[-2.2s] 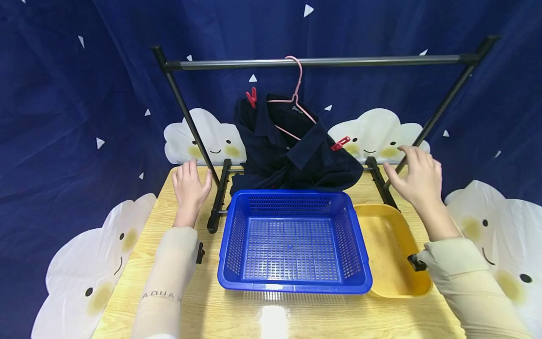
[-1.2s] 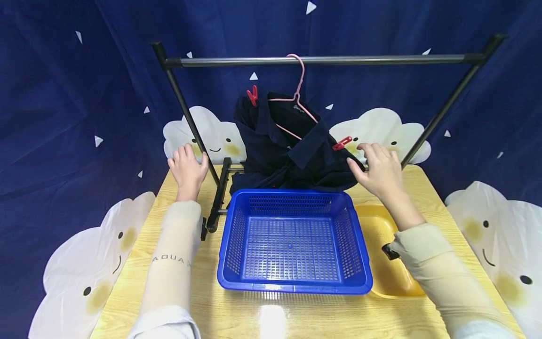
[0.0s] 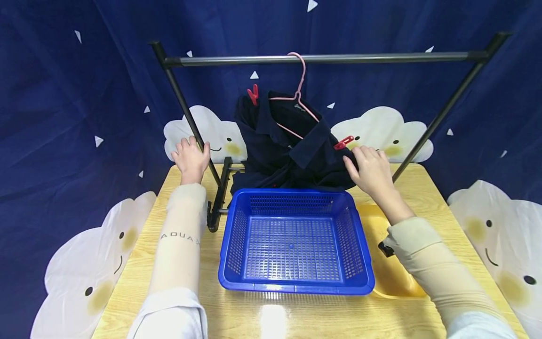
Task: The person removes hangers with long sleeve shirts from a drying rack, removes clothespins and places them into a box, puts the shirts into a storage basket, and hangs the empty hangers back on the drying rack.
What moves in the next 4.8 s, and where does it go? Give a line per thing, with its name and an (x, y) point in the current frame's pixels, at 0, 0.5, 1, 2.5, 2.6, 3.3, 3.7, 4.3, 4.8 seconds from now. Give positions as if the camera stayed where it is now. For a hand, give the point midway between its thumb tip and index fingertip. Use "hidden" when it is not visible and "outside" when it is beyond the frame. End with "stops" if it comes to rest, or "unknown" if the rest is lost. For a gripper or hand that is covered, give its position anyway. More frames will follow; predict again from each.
pink hanger: (297, 98) (297, 98) (298, 98) (306, 92) (309, 91) (312, 100) (306, 113) (300, 127) (300, 122)
red clothespin: (344, 143) (344, 143) (344, 143) (356, 139) (358, 139) (364, 149) (363, 157) (361, 165) (363, 161)
red clothespin: (253, 95) (253, 95) (254, 95) (260, 86) (261, 84) (259, 89) (252, 102) (243, 117) (239, 110)
right hand: (351, 156) (352, 155) (353, 153) (363, 147) (365, 147) (371, 155) (368, 160) (366, 167) (369, 163)

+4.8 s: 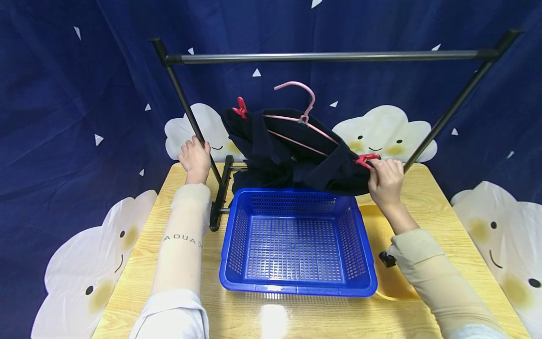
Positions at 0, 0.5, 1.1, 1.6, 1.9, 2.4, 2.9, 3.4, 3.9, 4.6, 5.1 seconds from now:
navy long sleeve shirt: (295, 163) (292, 155) (292, 146) (310, 162) (312, 186) (305, 203) (295, 203) (290, 203) stops
pink hanger: (303, 121) (309, 111) (350, 98) (384, 137) (379, 163) (349, 173) (309, 174) (295, 174) stops
red clothespin: (367, 161) (371, 156) (393, 165) (413, 196) (413, 211) (397, 215) (366, 205) (351, 201) (346, 202) stops
red clothespin: (240, 108) (231, 93) (241, 69) (279, 101) (279, 139) (264, 165) (242, 178) (237, 183) (238, 187) stops
right hand: (373, 163) (377, 159) (393, 165) (409, 195) (409, 210) (397, 219) (370, 211) (356, 208) stops

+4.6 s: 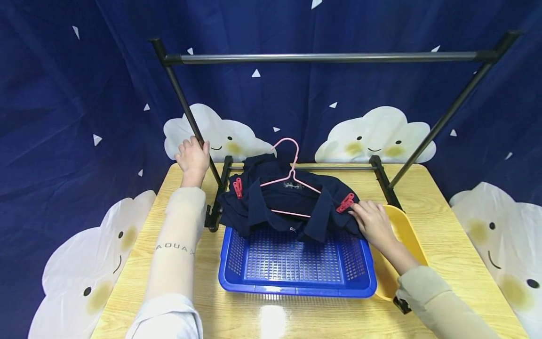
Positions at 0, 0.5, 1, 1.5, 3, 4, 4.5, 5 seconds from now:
left hand: (204, 142) (202, 146) (217, 165) (228, 184) (230, 195) stops
right hand: (354, 211) (354, 211) (354, 209) (354, 208) (354, 208) (358, 194) (348, 195) (349, 199)

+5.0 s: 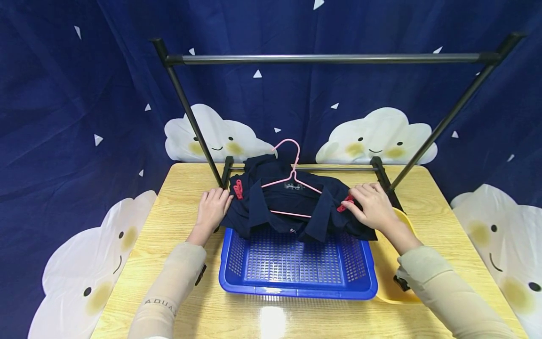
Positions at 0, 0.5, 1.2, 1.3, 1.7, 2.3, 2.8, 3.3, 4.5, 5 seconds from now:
red clothespin: (346, 203) (346, 204) (356, 196) (360, 194) (380, 190) (385, 202) (379, 217) (375, 227) hidden hidden
right hand: (350, 200) (349, 202) (363, 194) (367, 192) (380, 192) (382, 207) (378, 219) (372, 224) (375, 229) unknown

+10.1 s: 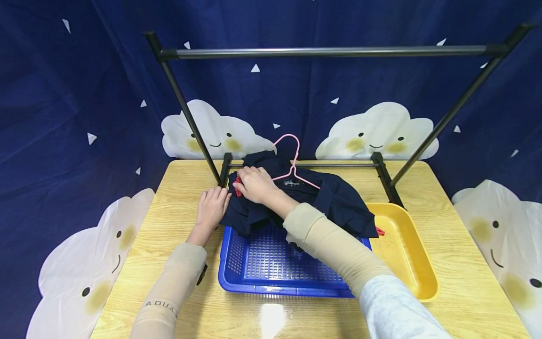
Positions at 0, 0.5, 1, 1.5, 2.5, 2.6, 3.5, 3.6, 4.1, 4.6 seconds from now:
navy long sleeve shirt: (300, 196) (300, 196) (300, 196) (298, 197) (280, 214) (280, 213) (282, 206) (284, 206) (290, 201) (291, 201)
red clothespin: (238, 186) (239, 186) (240, 187) (240, 188) (244, 174) (247, 173) (274, 174) (279, 172) (306, 169) (337, 170)
right hand: (239, 179) (241, 180) (242, 181) (242, 181) (247, 171) (248, 171) (275, 174) (280, 173) (307, 167) (339, 170)

